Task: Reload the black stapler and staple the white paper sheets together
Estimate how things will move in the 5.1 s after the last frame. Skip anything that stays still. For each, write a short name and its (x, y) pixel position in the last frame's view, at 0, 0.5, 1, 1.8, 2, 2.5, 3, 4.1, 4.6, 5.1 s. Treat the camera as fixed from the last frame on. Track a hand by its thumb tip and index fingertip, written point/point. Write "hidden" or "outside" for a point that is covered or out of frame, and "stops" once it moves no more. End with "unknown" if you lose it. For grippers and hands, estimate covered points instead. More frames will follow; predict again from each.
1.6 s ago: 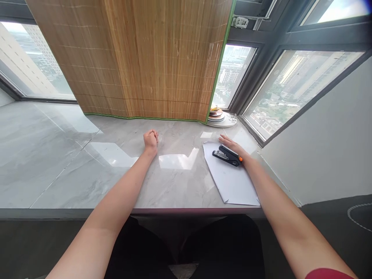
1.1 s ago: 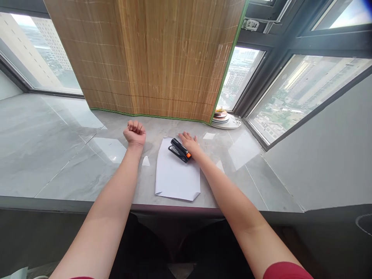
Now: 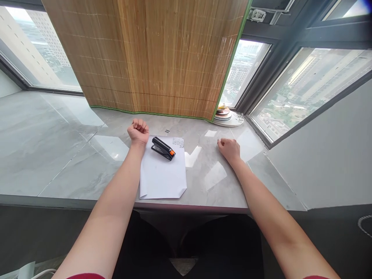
black stapler with orange button: (163, 149) (165, 147) (193, 146) (199, 152) (200, 153) (199, 152) (200, 140) (197, 156) stops
white paper sheets: (163, 167) (168, 168) (197, 167) stops
short strip of staples: hidden hidden hidden hidden hidden hidden hidden (178, 137) (178, 137) (201, 135)
left hand: (142, 121)/(135, 128) (150, 122)/(143, 128) (178, 146)/(178, 149) (181, 140)/(185, 140) (186, 135)/(188, 139) (181, 126)/(185, 135) (172, 124)/(188, 131) (174, 122)/(190, 132) (172, 120)/(191, 132) (166, 127)/(168, 129)
right hand: (219, 141)/(219, 148) (165, 152)/(167, 150) (196, 152)/(198, 150) (212, 148)/(206, 149) (213, 150)/(205, 149) (210, 147)/(202, 147) (205, 144)/(201, 139) (202, 148)/(198, 146) (180, 137)/(177, 142) (222, 132)/(221, 133)

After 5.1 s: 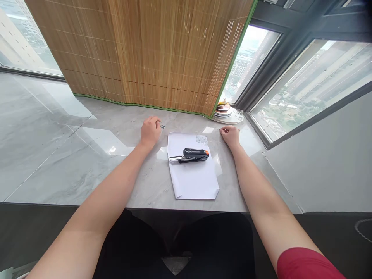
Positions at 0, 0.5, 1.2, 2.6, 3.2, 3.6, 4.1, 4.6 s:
black stapler with orange button: (194, 156) (194, 156) (199, 147) (201, 146) (200, 151) (212, 141) (218, 144) (215, 144)
white paper sheets: (192, 167) (192, 167) (192, 167) (192, 167) (192, 167) (191, 167) (189, 168) (185, 171)
short strip of staples: (163, 126) (163, 128) (183, 137) (190, 146) hidden hidden hidden hidden
short strip of staples: (200, 132) (221, 130) stops
left hand: (161, 122)/(163, 124) (162, 131)/(167, 130) (188, 141)/(187, 136) (192, 148)/(190, 146) (194, 155)/(193, 141) (187, 139)/(188, 133) (179, 141)/(181, 138) (197, 158)/(203, 151)
right hand: (221, 129)/(220, 131) (205, 139)/(204, 139) (195, 149)/(196, 142) (196, 148)/(197, 142) (194, 155)/(195, 148) (207, 143)/(210, 137) (211, 145)/(215, 141) (209, 146)/(210, 142)

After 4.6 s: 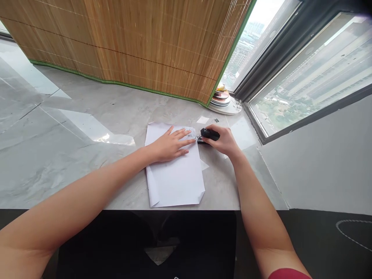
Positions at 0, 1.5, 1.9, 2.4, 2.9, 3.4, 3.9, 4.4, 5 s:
black stapler with orange button: (209, 136) (201, 136) (200, 136) (202, 133) (204, 127) (178, 146) (178, 146) (181, 141) (217, 146)
white paper sheets: (173, 165) (175, 166) (175, 166) (174, 166) (173, 165) (173, 165) (173, 165) (179, 163) (211, 160)
left hand: (187, 151)/(195, 144) (189, 154)/(197, 144) (189, 154)/(197, 144) (187, 153)/(196, 145) (175, 122)/(175, 128) (144, 104)/(144, 116) stops
right hand: (202, 138)/(203, 133) (197, 138)/(192, 133) (197, 138)/(192, 135) (198, 134)/(196, 130) (201, 129)/(204, 127) (192, 131)/(195, 141) (213, 125)/(218, 136) (183, 151)/(176, 136) (237, 135)/(241, 147)

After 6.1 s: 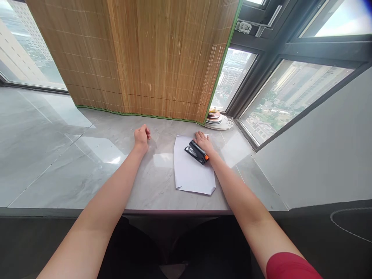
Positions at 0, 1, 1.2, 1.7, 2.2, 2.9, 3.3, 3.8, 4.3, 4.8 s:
black stapler with orange button: (197, 153) (139, 151) (139, 151) (150, 152) (182, 152) (182, 154) (183, 154) (185, 146) (190, 147) (182, 157)
white paper sheets: (194, 165) (137, 167) (137, 167) (145, 167) (180, 168) stops
short strip of staples: hidden hidden hidden hidden hidden hidden hidden hidden (162, 138) (176, 140)
left hand: (147, 125)/(145, 132) (103, 117)/(101, 128) (105, 116)/(102, 127) (112, 117)/(108, 128) (163, 144)/(161, 144) (170, 163)/(173, 151) (168, 163)/(173, 150) (165, 124)/(178, 139) (166, 136)/(169, 134) (179, 142)/(178, 138)
right hand: (194, 139)/(194, 134) (191, 141)/(195, 146) (180, 139)/(185, 146) (154, 160)/(156, 157) (185, 159)/(185, 155) (198, 149)/(195, 155) (195, 148)/(197, 155) (193, 150)/(185, 149) (188, 151)/(190, 147) (185, 150)/(183, 144)

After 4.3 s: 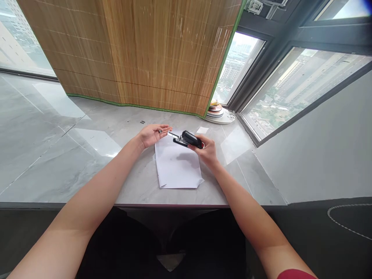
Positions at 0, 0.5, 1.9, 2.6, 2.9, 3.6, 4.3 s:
black stapler with orange button: (189, 140) (181, 151) (182, 147) (185, 144) (186, 144) (186, 143) (193, 141)
short strip of staples: (160, 131) (175, 133) hidden hidden hidden hidden hidden
short strip of staples: (142, 122) (142, 122) (166, 127) (177, 142) hidden hidden hidden
left hand: (164, 128)/(168, 126) (179, 135)/(177, 131) (172, 131)/(169, 128) (179, 147)/(179, 145) (179, 147)/(178, 146) (180, 145)/(180, 146) (179, 144)/(179, 141)
right hand: (188, 145)/(189, 140) (184, 143)/(183, 137) (181, 149)/(179, 145) (185, 147)/(184, 144) (185, 147)/(184, 143) (187, 146)/(184, 142) (193, 144)/(191, 139)

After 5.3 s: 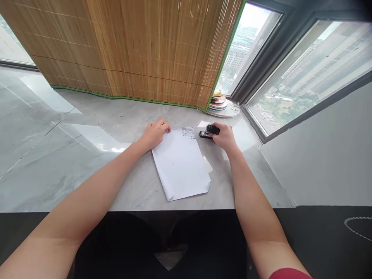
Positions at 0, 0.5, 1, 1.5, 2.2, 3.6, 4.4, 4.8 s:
black stapler with orange button: (210, 132) (204, 135) (201, 137) (194, 138) (192, 138) hidden (202, 133) (170, 147)
white paper sheets: (180, 163) (179, 165) (175, 169) (175, 172) (175, 170) (174, 170) (171, 168) (168, 168)
left hand: (163, 131)/(169, 134) (164, 129)/(170, 133) (186, 155)/(194, 147) (188, 156)/(196, 148) (187, 156)/(195, 147) (187, 156)/(192, 150) (185, 153)/(190, 141) (150, 113)/(152, 125)
right hand: (209, 134)/(209, 129) (203, 139)/(200, 135) (197, 140)/(196, 137) (193, 126)/(199, 140) (191, 126)/(196, 141) (186, 134)/(189, 142) (202, 134)/(205, 133) (170, 151)/(174, 150)

